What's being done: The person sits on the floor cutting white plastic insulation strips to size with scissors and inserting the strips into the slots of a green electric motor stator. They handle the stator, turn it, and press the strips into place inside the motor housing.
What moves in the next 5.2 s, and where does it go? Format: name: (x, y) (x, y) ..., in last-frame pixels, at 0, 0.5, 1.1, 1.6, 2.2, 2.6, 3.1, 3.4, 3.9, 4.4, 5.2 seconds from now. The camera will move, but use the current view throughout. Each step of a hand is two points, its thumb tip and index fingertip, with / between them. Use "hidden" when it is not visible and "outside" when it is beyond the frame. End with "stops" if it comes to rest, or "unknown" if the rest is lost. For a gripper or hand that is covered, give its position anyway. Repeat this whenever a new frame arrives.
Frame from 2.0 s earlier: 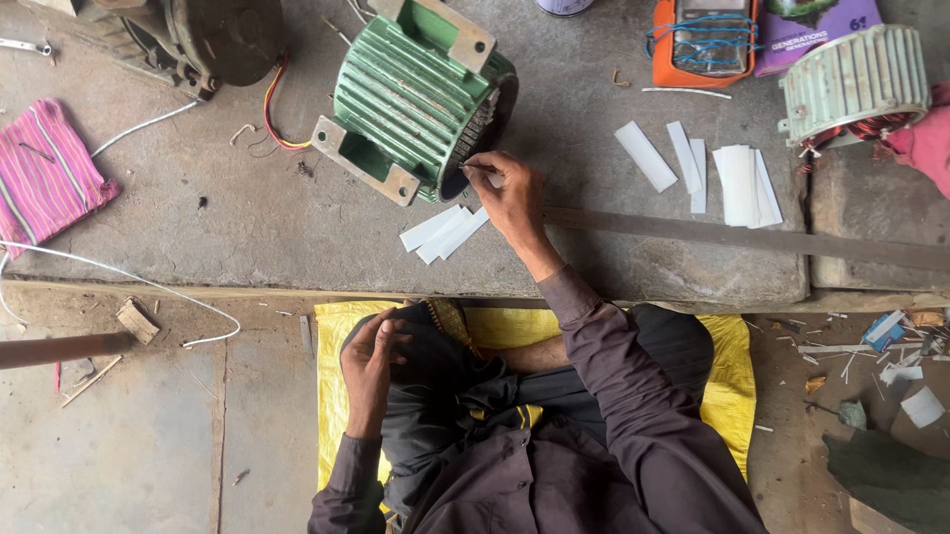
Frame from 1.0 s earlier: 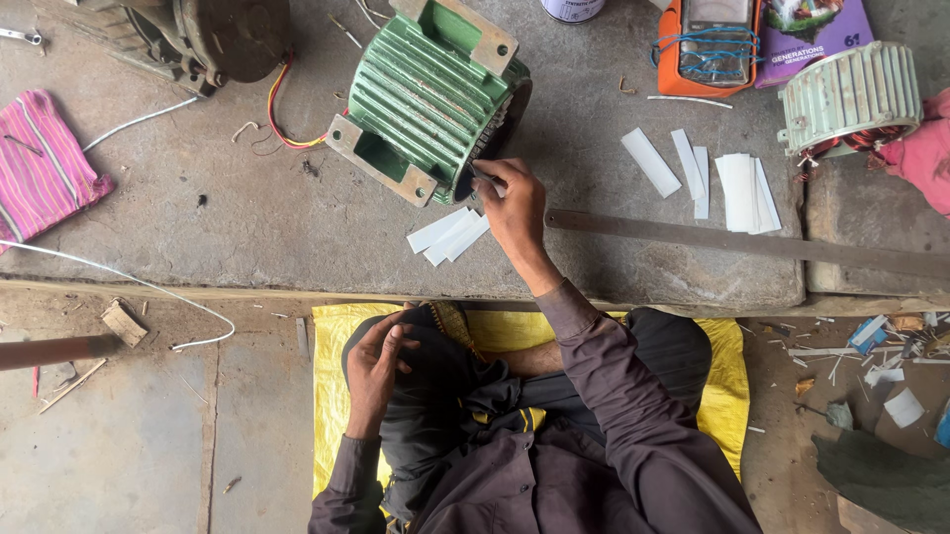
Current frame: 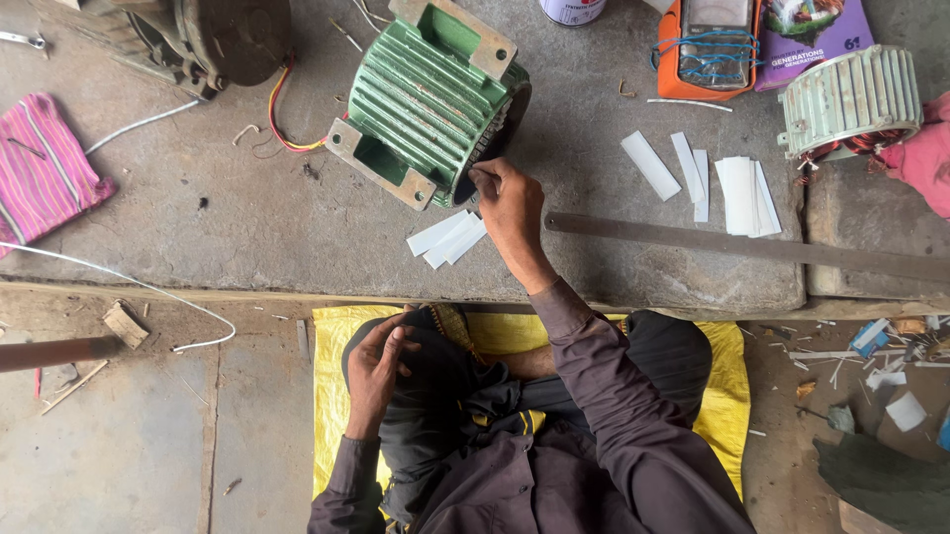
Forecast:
left hand: (400, 331)/(406, 317) (399, 331)/(404, 318) (400, 332)/(403, 318) (402, 332)/(405, 318) (402, 333)/(404, 317) (340, 256)/(344, 234) (371, 136)/(372, 115) (371, 143)/(377, 103) (371, 139)/(366, 97) (367, 131)/(373, 104) (359, 141)/(377, 121)
right hand: (472, 174)/(475, 170) (470, 180)/(473, 170) (475, 183)/(481, 172) (479, 178)/(479, 167) (479, 173)/(479, 169) (477, 204)/(478, 173) (480, 210)/(473, 178) (483, 214)/(476, 178) (486, 217)/(477, 180) (485, 218)/(479, 175) (486, 210)/(481, 163)

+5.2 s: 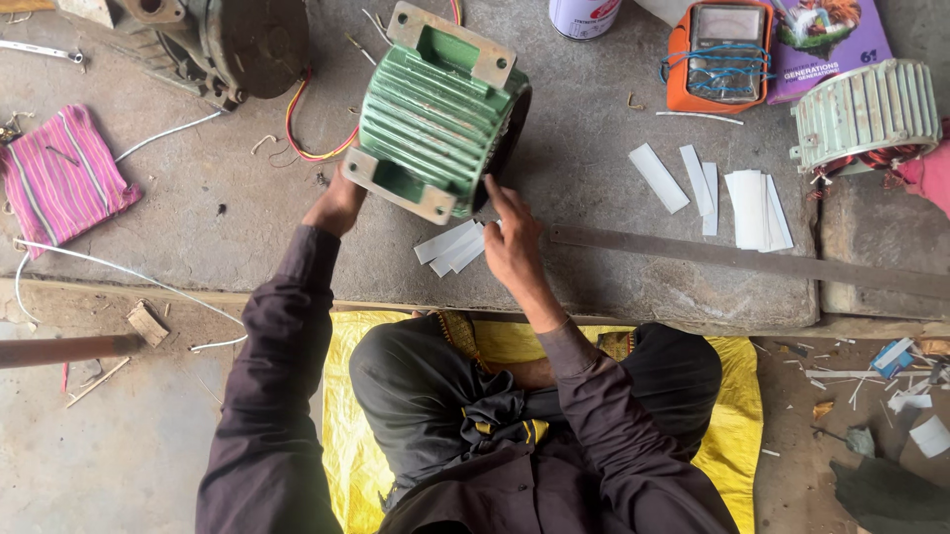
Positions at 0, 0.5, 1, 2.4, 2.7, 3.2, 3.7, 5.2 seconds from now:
green electric motor stator: (442, 119) (453, 113) (528, 114) (538, 114) (521, 105) (463, 119) (449, 121) (454, 126)
left hand: (370, 152)/(388, 132) (401, 195)/(408, 178) (391, 191)/(421, 167) (394, 194)/(431, 175) (374, 188)/(409, 160) (347, 141)/(384, 133) (389, 115)/(398, 121) (423, 124)/(423, 93)
right hand: (493, 220)/(489, 173) (527, 172)/(516, 170) (603, 161)/(607, 146) (612, 172)/(620, 149) (583, 204)/(593, 178) (506, 233)/(507, 193) (478, 192)/(480, 187) (482, 197)/(484, 196)

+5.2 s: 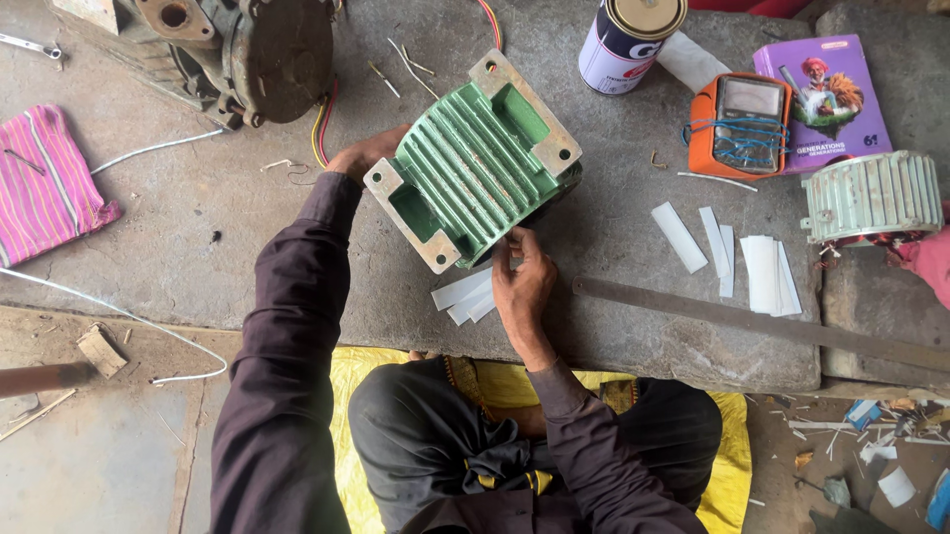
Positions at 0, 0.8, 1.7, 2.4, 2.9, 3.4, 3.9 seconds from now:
white plastic insulation strip: hidden hidden (408, 344) (545, 441) (556, 462) (556, 466) (519, 439)
left hand: (441, 160)/(438, 126) (431, 162)/(420, 130) (339, 379)/(354, 347) (535, 463)/(536, 453) (544, 474)/(545, 462) (540, 476)/(542, 466) (545, 454)/(551, 455)
right hand: (501, 241)/(502, 239) (503, 241)/(503, 237) (546, 351)/(554, 322) (555, 451)/(552, 436) (580, 451)/(566, 449) (575, 451)/(568, 455) (567, 435)/(566, 441)

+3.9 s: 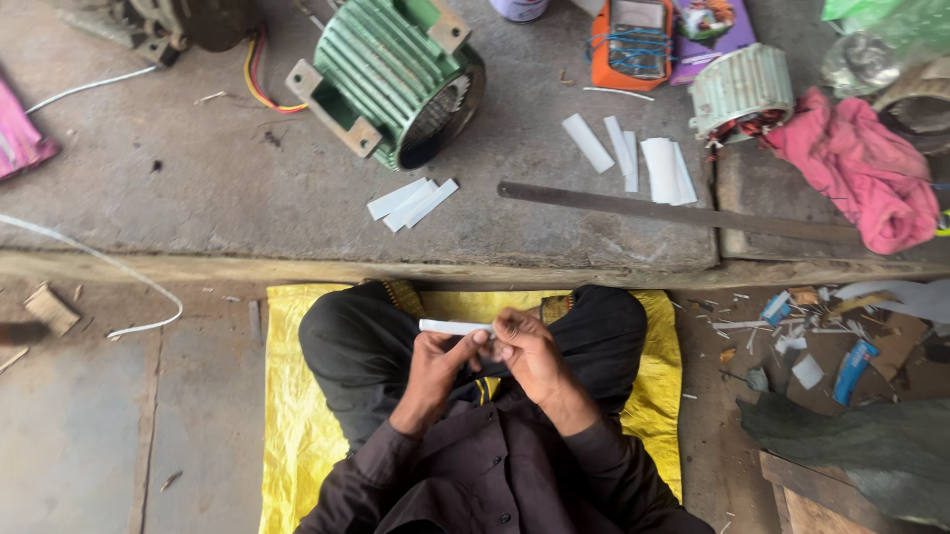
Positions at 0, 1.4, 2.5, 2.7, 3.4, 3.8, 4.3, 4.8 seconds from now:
white plastic insulation strip: (457, 328) (463, 332) (537, 339) (553, 348) (576, 389) (554, 389) (536, 381) (541, 371)
left hand: (480, 335)/(487, 337) (492, 330)/(491, 329) (512, 336)/(512, 326) (530, 347)/(532, 336) (568, 369)/(569, 355) (543, 378)/(545, 360) (532, 372)/(534, 357) (546, 352)/(543, 347)
right hand: (501, 321)/(501, 327) (514, 333)/(507, 330) (573, 349)/(571, 340) (583, 357)/(578, 349) (587, 367)/(592, 358) (557, 369)/(566, 366) (546, 359)/(550, 354) (557, 358)/(558, 349)

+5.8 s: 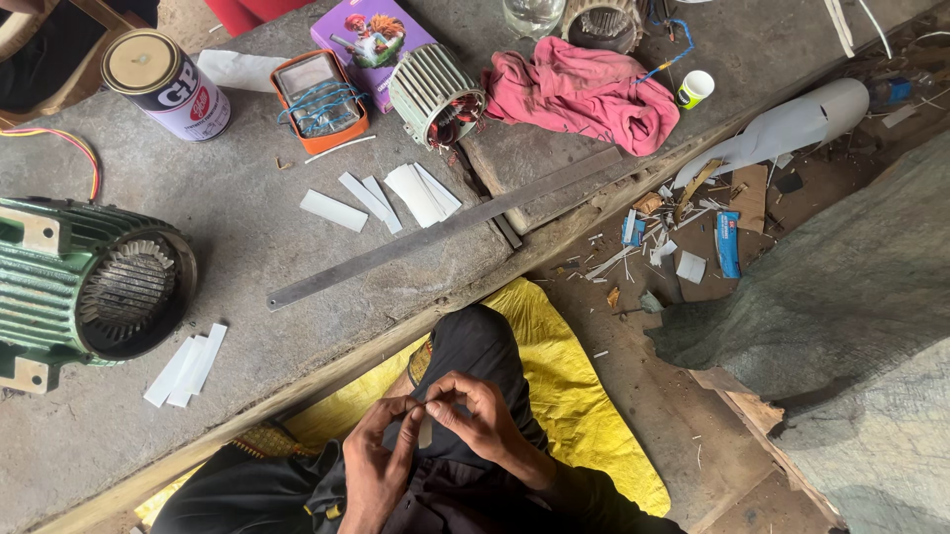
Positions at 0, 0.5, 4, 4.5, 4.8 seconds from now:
white plastic insulation strip: (425, 429) (448, 390) hidden (565, 290) (477, 395)
orange-handled scissors: hidden hidden hidden (727, 257) (557, 360)
left hand: (419, 413)/(415, 410) (437, 374)/(436, 372) (597, 248)/(616, 234) (554, 262)/(563, 260) (461, 351)/(473, 351)
right hand: (431, 408)/(430, 404) (479, 362)/(472, 355) outside (656, 301)/(655, 296) (568, 364)/(557, 357)

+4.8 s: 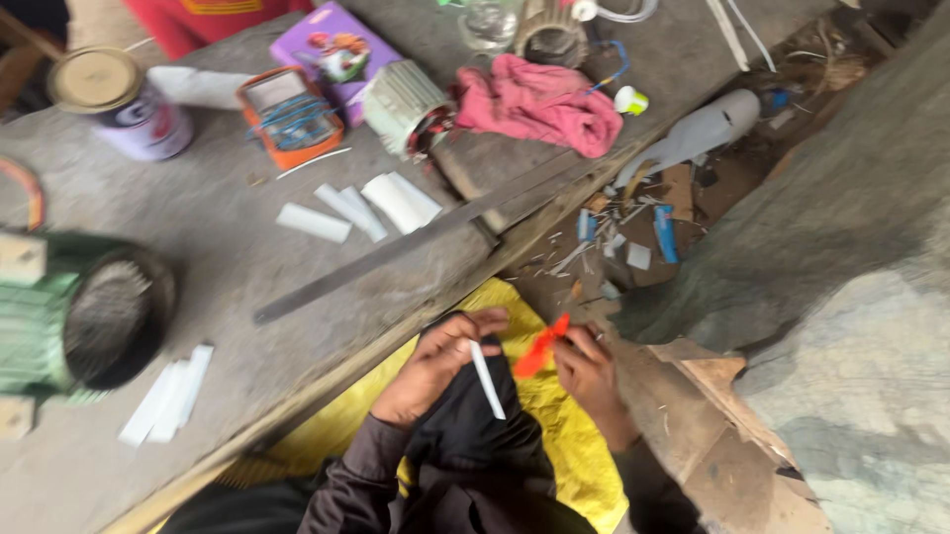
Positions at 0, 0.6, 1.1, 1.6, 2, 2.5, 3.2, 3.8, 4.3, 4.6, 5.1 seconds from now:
white plastic insulation strip: (487, 380) (452, 407) (390, 414) (403, 432) (357, 450) (359, 437) (363, 420) (355, 451) stops
orange-handled scissors: (546, 344) (423, 369) (465, 363) (425, 370) (452, 367) (444, 383) (420, 439) (427, 437) (431, 432) stops
left hand: (467, 341)/(477, 341) (420, 381)/(428, 378) (387, 414)/(387, 395) (391, 444)/(393, 422) (380, 444)/(369, 440) (370, 435)/(364, 436) (355, 428)/(355, 422) (369, 419)/(363, 428) stops
right hand: (557, 346)/(547, 341) (439, 441)/(438, 386) (448, 417)/(446, 363) (419, 426)/(419, 363) (445, 420)/(446, 364) (442, 433)/(438, 375) (451, 456)/(417, 434) (462, 479)/(423, 435) (471, 476)/(431, 431) stops

